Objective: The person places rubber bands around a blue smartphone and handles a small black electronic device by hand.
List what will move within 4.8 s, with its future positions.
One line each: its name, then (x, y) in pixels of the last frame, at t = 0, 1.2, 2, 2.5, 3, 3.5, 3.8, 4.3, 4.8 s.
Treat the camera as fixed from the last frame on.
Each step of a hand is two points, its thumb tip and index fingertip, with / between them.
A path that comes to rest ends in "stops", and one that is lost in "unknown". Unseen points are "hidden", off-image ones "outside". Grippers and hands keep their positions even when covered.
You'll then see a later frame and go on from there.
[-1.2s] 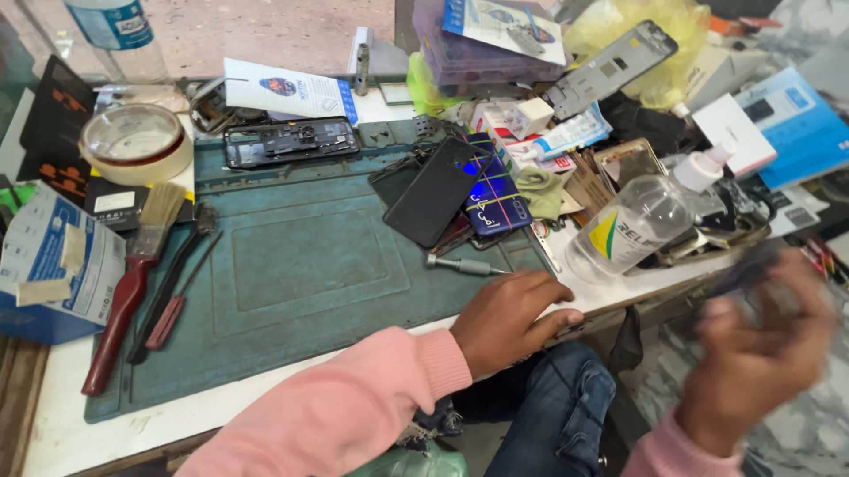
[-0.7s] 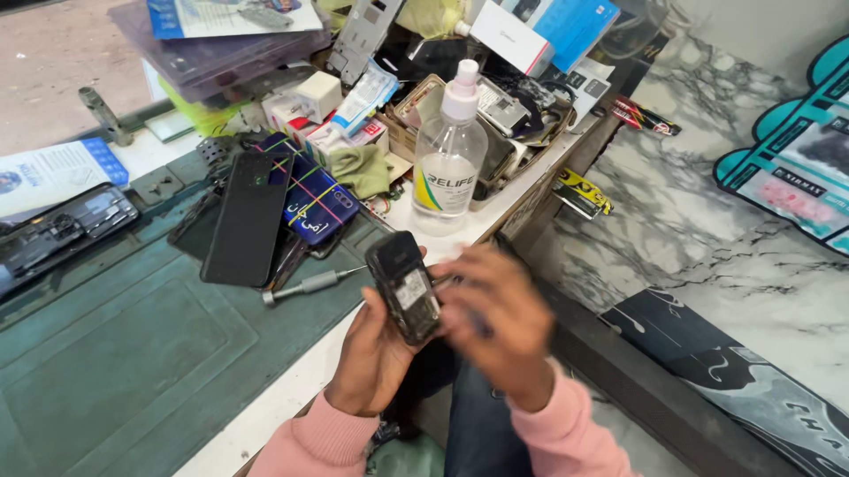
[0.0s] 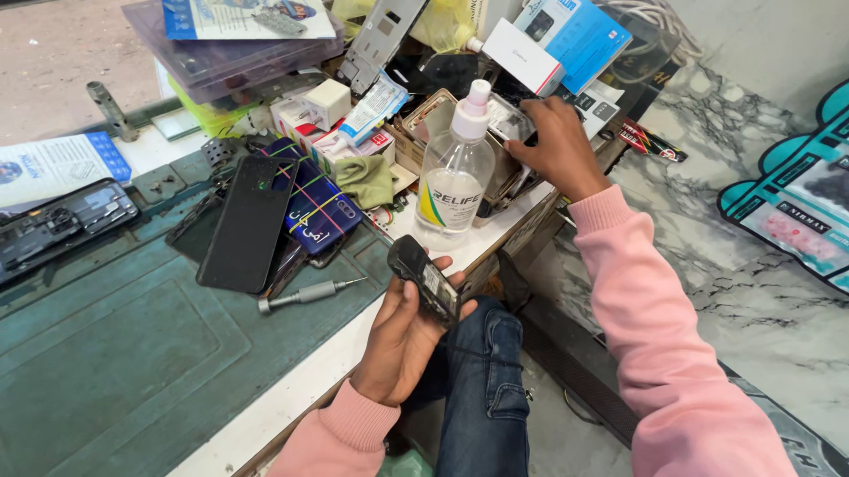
small black keypad phone: (424, 280) (411, 310) (216, 426) (243, 420) (215, 427) (208, 420) (203, 425) (216, 419) (214, 415)
small silver phone: (508, 121) (431, 305) (228, 400) (254, 395) (226, 403) (222, 395) (215, 399) (228, 393) (227, 389)
gray smartphone frame panel: (381, 37) (381, 37) (381, 37) (381, 37) (381, 37) (381, 37) (381, 37) (387, 18) outside
thin dark rectangular panel: hidden (527, 141) (504, 144) (516, 108) (504, 126) hidden hidden hidden hidden
left hand: (408, 285)/(424, 252) (443, 342)/(426, 299) (267, 400)/(170, 393) (274, 405)/(190, 391) (265, 400)/(165, 396) (260, 398)/(159, 391) (259, 400)/(154, 397) (268, 400)/(169, 387) (272, 396)/(171, 386)
right hand: (509, 148)/(525, 100) (436, 377)/(443, 310) (494, 172)/(502, 133) (535, 125)/(554, 120) (508, 133)/(518, 125) (491, 119)/(497, 104) (449, 54)/(436, 2) (428, 26)/outside outside

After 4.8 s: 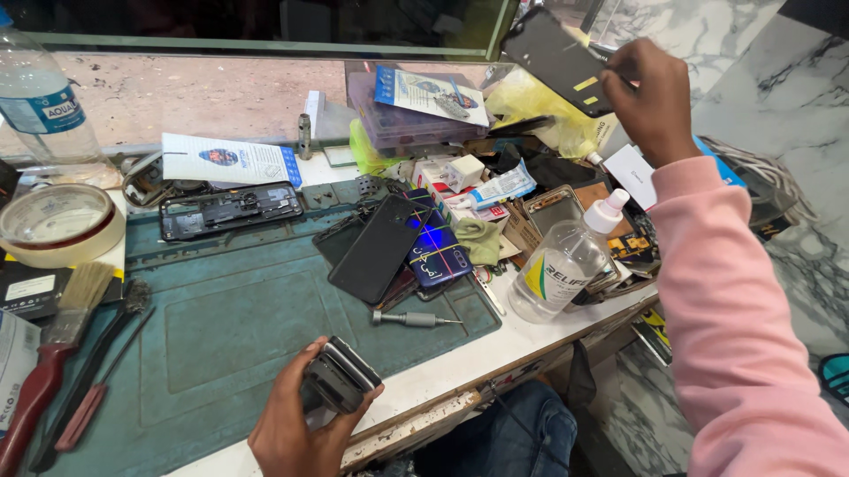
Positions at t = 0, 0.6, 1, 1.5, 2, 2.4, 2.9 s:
small black keypad phone: (333, 383) (328, 386) (327, 383) (310, 363) (256, 341) (242, 350) (235, 334)
small silver phone: (353, 363) (349, 365) (347, 363) (332, 332) (283, 353) (276, 364) (268, 367)
gray smartphone frame panel: (562, 61) (564, 109) (540, 162) (540, 183) stops
left hand: (376, 386)/(314, 344) (375, 390)/(310, 347) (372, 387)/(307, 347) (350, 374)/(285, 326) (269, 390)/(239, 329) (241, 400)/(220, 331) (226, 365)/(209, 328)
right hand: (606, 77)/(617, 68) (599, 106)/(611, 98) (554, 185)/(554, 178) (653, 141)/(646, 133) (395, 342)/(396, 306) (394, 346)/(396, 320) (348, 352)/(351, 308)

